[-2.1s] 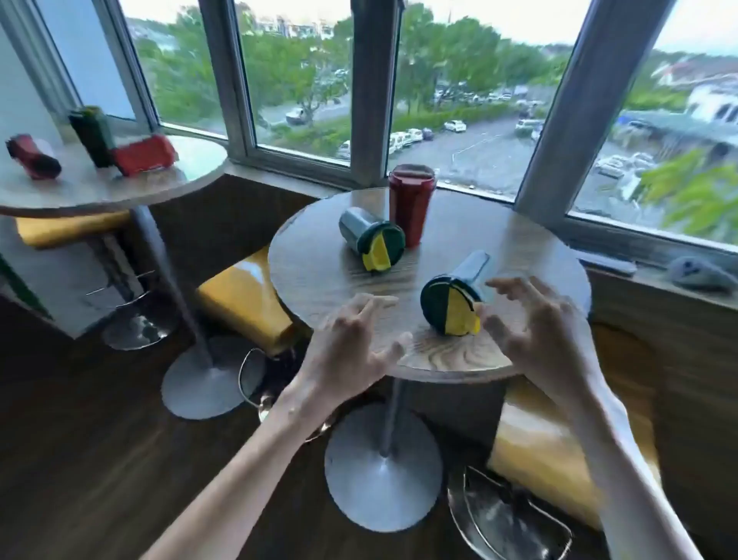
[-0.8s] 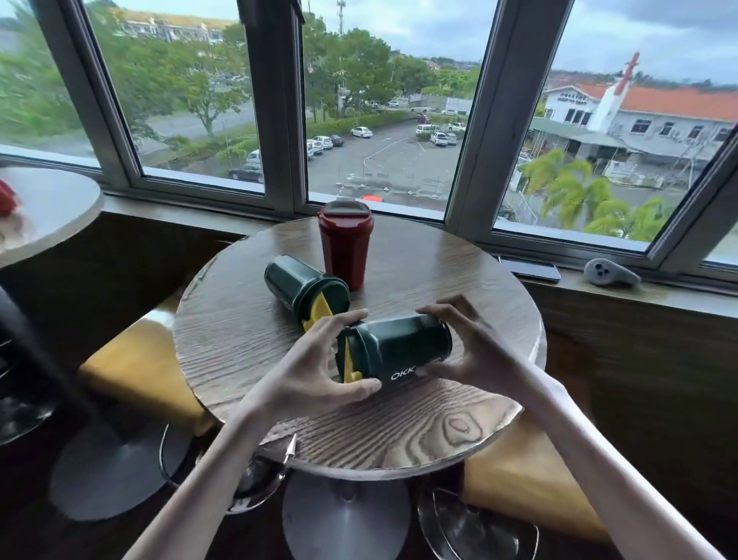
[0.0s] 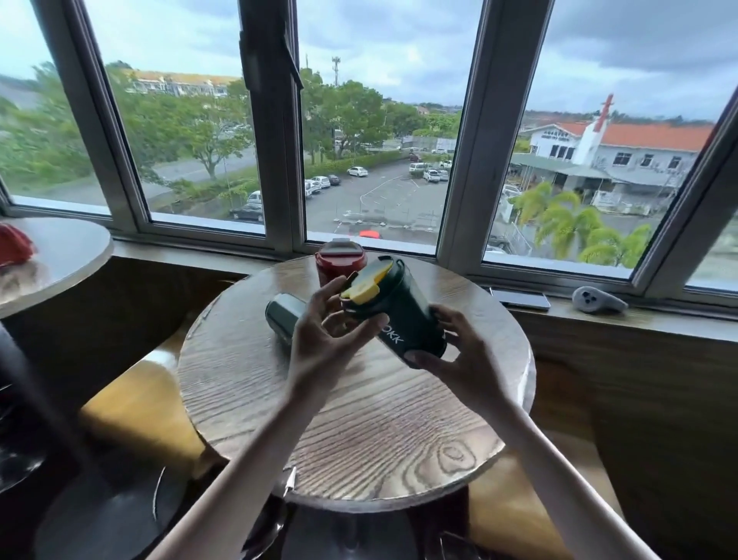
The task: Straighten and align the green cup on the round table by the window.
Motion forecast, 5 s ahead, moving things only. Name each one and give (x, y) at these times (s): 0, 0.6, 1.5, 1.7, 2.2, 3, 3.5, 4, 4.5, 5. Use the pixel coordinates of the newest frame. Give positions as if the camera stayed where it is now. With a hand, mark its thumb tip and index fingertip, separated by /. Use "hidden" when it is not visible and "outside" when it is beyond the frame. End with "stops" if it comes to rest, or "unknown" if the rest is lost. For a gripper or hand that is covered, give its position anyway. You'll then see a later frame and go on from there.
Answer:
green cup with yellow lid flap: (395, 311) (426, 343) (439, 350) stops
green cup with yellow lid flap: (287, 316) (287, 316) (287, 316) (287, 316) (295, 325) (298, 285) (314, 329) (321, 330) stops
left hand: (389, 325)/(350, 280) (414, 349)/(404, 295) (360, 394)/(355, 364) (284, 385)/(279, 351) (276, 333)/(283, 281) (267, 315)/(292, 297) (298, 359)/(307, 331) (288, 360)/(289, 345) (191, 425)/(180, 400) (241, 426)/(222, 395)
right hand: (405, 358)/(425, 308) (438, 392)/(446, 346) (426, 426)/(430, 401) (362, 422)/(367, 389) (292, 365)/(336, 305) (284, 299)/(321, 254) (288, 329)/(335, 289) (316, 358)/(342, 341) (267, 423)/(290, 385) (316, 425)/(337, 389)

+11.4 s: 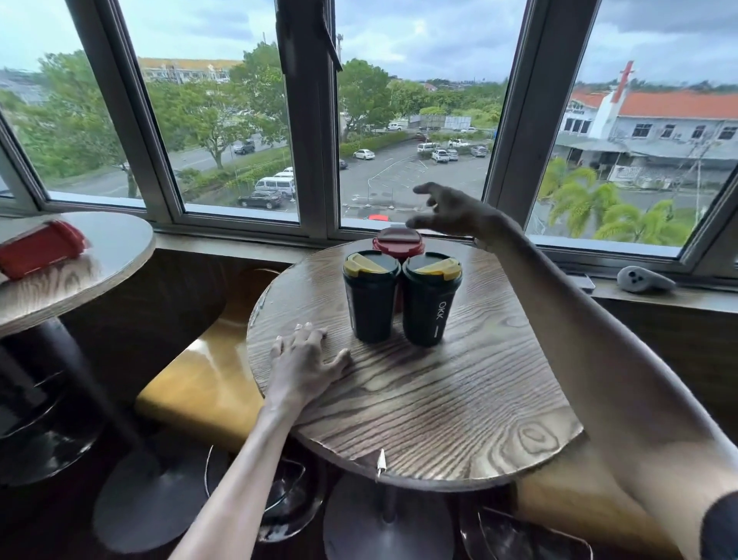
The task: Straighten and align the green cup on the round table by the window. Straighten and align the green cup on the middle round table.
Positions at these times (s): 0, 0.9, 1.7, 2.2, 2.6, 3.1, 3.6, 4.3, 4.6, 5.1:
left hand: (348, 351)/(322, 333) outside unknown
right hand: (408, 225)/(418, 190) outside unknown

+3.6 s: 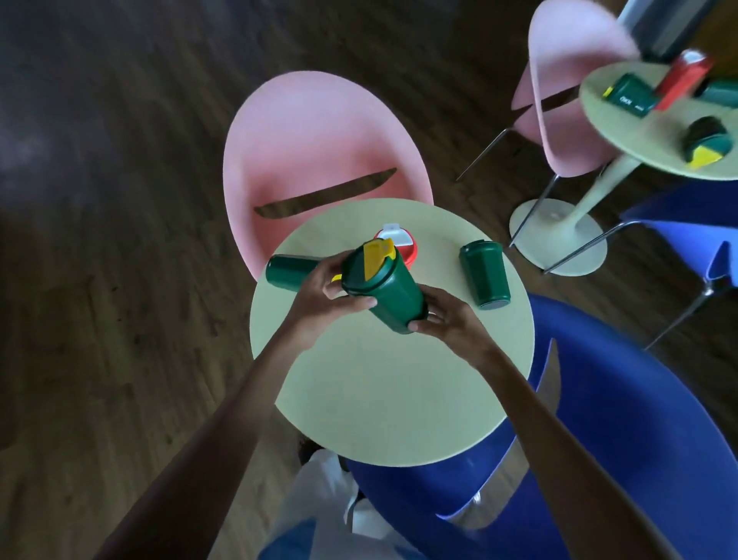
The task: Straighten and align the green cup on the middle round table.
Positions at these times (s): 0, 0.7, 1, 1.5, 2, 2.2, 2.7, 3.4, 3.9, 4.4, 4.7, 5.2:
green cup with yellow lid flap: (384, 285) (392, 326) stops
green cup with yellow lid flap: (297, 274) (297, 274) (297, 274) (297, 274) (301, 273) (305, 276) (301, 228) (309, 223) (315, 259) stops
left hand: (375, 303)/(360, 259) (389, 353)/(377, 300) (386, 356)/(377, 299) (337, 326)/(335, 312) (278, 287)/(278, 253) (274, 286)/(282, 253) (270, 243)/(278, 221) (282, 249)/(292, 228) (294, 283)/(303, 262) (292, 291)/(293, 273) (296, 295)/(293, 289) (463, 260)/(453, 250)
right hand: (408, 331)/(411, 293) (397, 361)/(402, 327) (395, 361)/(401, 332) (453, 309)/(445, 292) (310, 288)/(321, 242) (320, 300)/(327, 255) (305, 237)/(324, 189) (298, 235)/(327, 216) (302, 280)/(323, 244) (309, 284)/(336, 256) (341, 282)/(350, 264) (497, 274)/(504, 266)

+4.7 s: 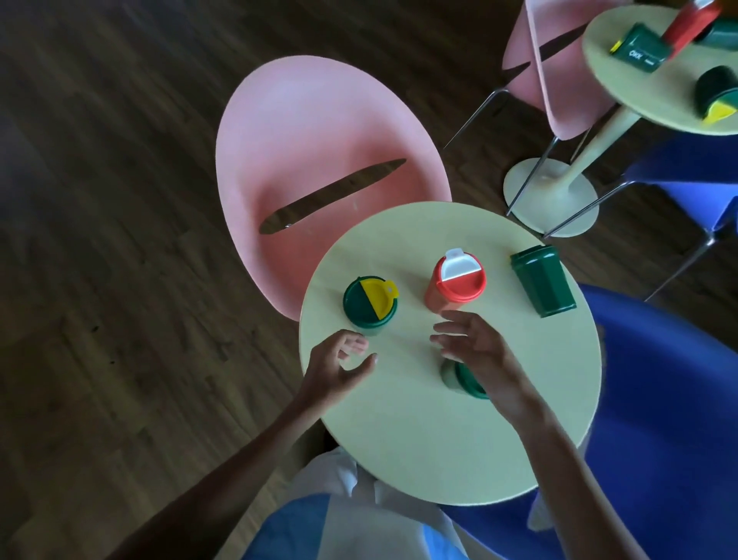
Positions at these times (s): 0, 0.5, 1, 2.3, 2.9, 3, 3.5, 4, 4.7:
green cup with yellow lid flap: (465, 375) (465, 375) (465, 375) (465, 375) (465, 375) (465, 375) (478, 366) stops
green cup with yellow lid flap: (370, 304) (370, 304) (370, 304) (370, 304) (370, 304) (370, 304) (373, 304) (373, 311) (374, 327)
green cup with yellow lid flap: (543, 279) (543, 279) (544, 279) (570, 309) (570, 318) stops
left hand: (377, 357)/(366, 346) (554, 289)/(536, 275) (565, 268)/(524, 272) (583, 328)/(563, 293) (557, 335)/(548, 309) (549, 333)/(540, 307) (390, 330)/(382, 277) (390, 326)/(364, 284) (372, 359)/(379, 296)
right hand: (440, 345)/(439, 318) (587, 296)/(587, 283) (567, 308)/(566, 296) (555, 346)/(570, 321) (561, 360)/(570, 346) (561, 368)/(566, 357) (474, 387)/(506, 335) (480, 402)/(496, 337) (469, 400)/(495, 338)

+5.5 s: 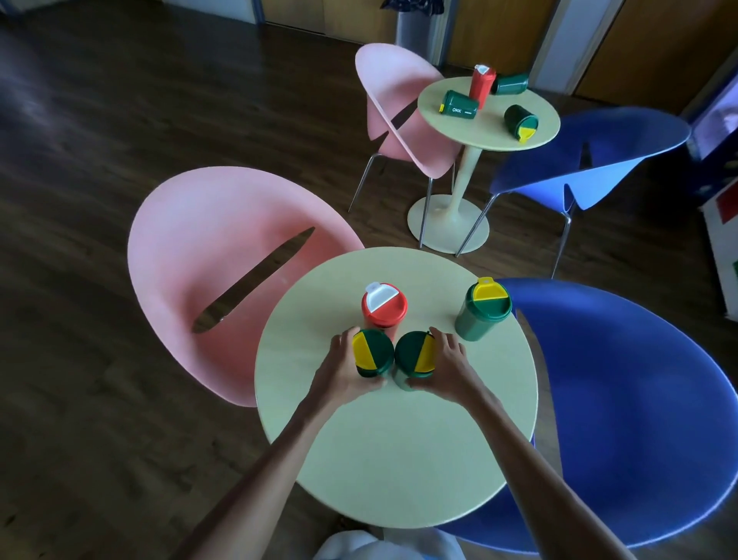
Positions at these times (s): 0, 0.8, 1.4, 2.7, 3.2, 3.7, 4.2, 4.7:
green cup with yellow lid flap: (483, 308) (483, 308) (483, 308) (474, 308) (413, 301) (414, 305) (420, 304) (420, 304)
left hand: (389, 382)/(366, 337) (389, 376)/(360, 337) (393, 374)/(357, 333) (395, 328)/(382, 282) (388, 320)/(373, 279) (389, 327)/(374, 284) (368, 350)/(340, 325) (387, 377)/(354, 335)
right hand: (405, 381)/(432, 327) (402, 376)/(438, 334) (410, 366)/(449, 327) (467, 325)/(480, 282) (403, 317)/(421, 277) (407, 329)/(414, 281) (430, 346)/(450, 325) (410, 377)/(437, 332)

